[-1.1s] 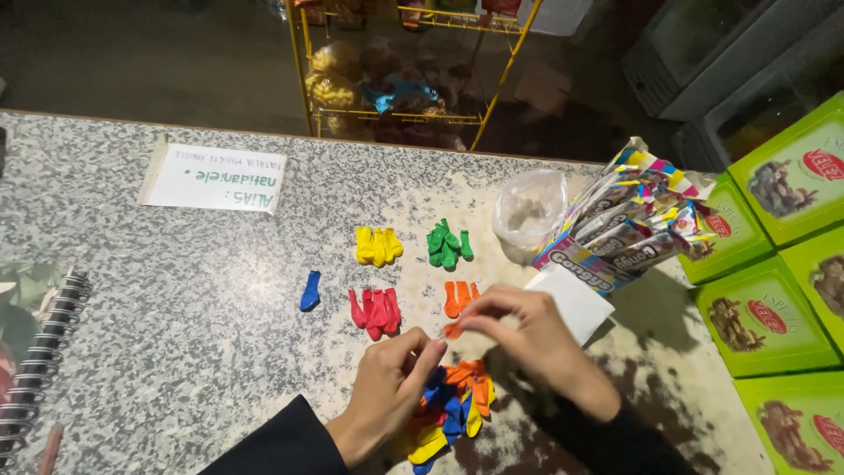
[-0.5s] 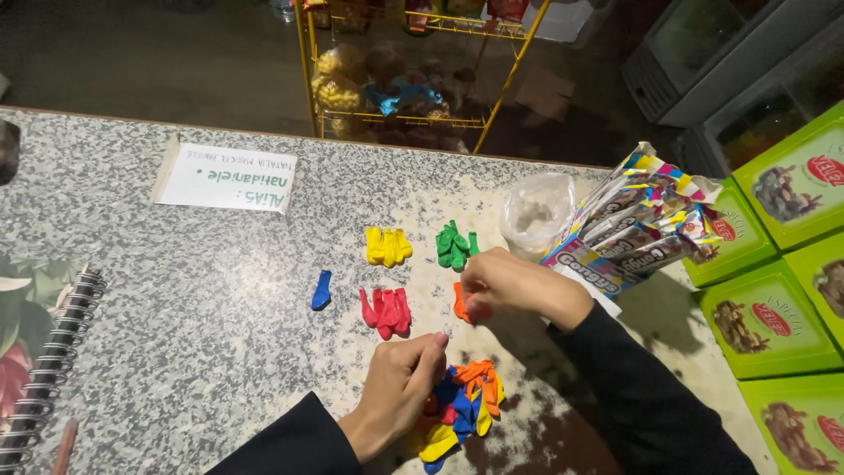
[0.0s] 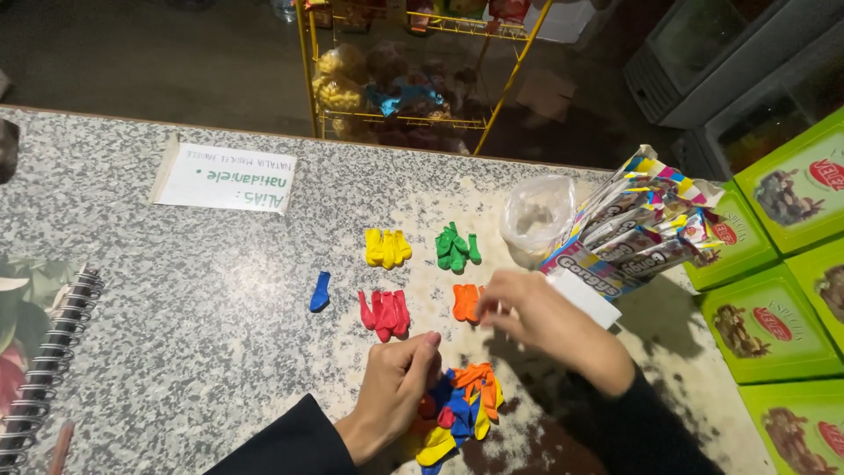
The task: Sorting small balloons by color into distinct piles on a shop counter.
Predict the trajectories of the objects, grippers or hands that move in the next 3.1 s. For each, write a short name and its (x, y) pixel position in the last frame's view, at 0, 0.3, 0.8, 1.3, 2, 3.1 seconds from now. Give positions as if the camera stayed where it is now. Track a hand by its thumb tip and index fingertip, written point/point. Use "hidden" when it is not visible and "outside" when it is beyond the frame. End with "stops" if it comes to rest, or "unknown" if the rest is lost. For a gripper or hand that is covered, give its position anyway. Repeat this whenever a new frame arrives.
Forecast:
small blue balloon: hidden hidden (461, 358) (459, 353) (443, 342) (437, 340)
left hand: (434, 336)/(421, 385) (432, 336)/(425, 383) (449, 347)/(460, 341) (456, 356)/(453, 357) (446, 351)/(444, 350) (442, 344)/(437, 356)
right hand: (479, 325)/(480, 324) (450, 379)/(446, 365) (468, 364)/(473, 362) (477, 363)/(483, 359) (438, 349)/(438, 347) (443, 343)/(439, 339)

